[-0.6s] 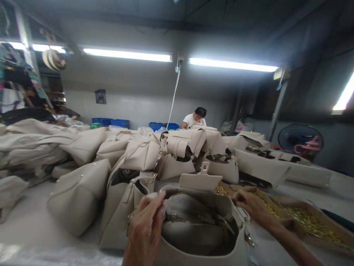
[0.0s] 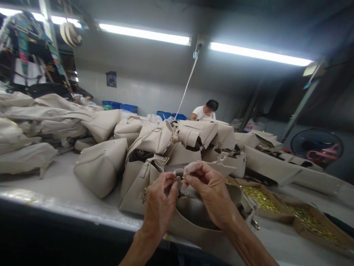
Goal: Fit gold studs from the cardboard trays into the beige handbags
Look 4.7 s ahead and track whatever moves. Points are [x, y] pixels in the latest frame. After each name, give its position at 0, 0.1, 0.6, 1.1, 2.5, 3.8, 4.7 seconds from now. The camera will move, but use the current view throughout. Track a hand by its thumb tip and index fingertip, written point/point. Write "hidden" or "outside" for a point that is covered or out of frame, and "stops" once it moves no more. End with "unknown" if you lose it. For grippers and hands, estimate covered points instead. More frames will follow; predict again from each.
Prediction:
beige handbag with buckle strap: [205, 218] [202, 218] [202, 213] [207, 216] [213, 221] [211, 222] [237, 234]
beige zippered inner pouch: [196, 208] [193, 209] [189, 206] [192, 210] [221, 205] [213, 203] [230, 211]
small gold stud: [184, 180] [179, 179] [176, 177] [177, 177] hidden hidden hidden
left hand: [178, 181]/[177, 179] [177, 181]/[177, 179] [175, 180]/[176, 178] [177, 181]/[178, 179] [175, 189]/[170, 185] [175, 185]/[176, 186] [187, 170]/[187, 168]
right hand: [185, 176]/[190, 175] [182, 176]/[186, 174] [178, 176]/[181, 173] [179, 177]/[180, 177] [188, 188]/[187, 191] [179, 191]/[183, 194] [348, 200]/outside

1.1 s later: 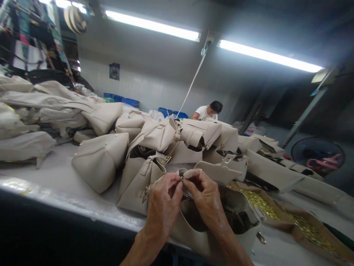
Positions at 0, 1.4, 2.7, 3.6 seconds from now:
beige handbag with buckle strap: [213, 223] [217, 227] [215, 227] [249, 248]
beige zippered inner pouch: [196, 214] [225, 211] [217, 208] [240, 221]
left hand: [182, 182]/[182, 180] [179, 190]/[172, 186] [179, 187]/[179, 187] [192, 171]/[191, 169]
right hand: [184, 179]/[185, 178] [192, 191]/[192, 194] [182, 192]/[186, 195] outside

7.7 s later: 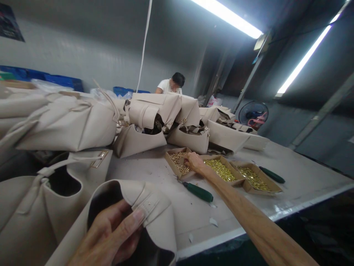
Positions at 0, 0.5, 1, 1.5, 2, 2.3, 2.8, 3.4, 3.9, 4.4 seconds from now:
beige handbag with buckle strap: hidden [121, 237] [120, 250] outside outside outside outside outside outside outside
small gold stud: hidden hidden hidden [151, 196] [145, 203] [145, 201] hidden hidden hidden hidden
right hand: [184, 164]/[185, 161] [183, 164]/[184, 160] [181, 161]/[183, 159] [154, 195]/[154, 196] [149, 201]/[150, 208] [151, 199]/[155, 203] [140, 201]/[151, 199] [140, 194]/[151, 197] [141, 197]/[146, 196] [137, 194]/[147, 195]

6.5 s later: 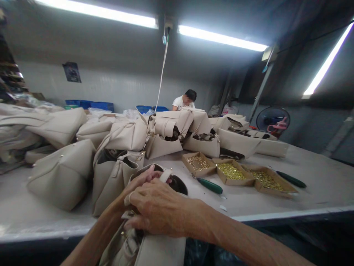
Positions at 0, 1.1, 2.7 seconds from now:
beige handbag with buckle strap: [155, 229] [162, 222] [178, 207]
right hand: [123, 227]/[132, 212] [157, 220]/[140, 203] [175, 184]/[176, 186]

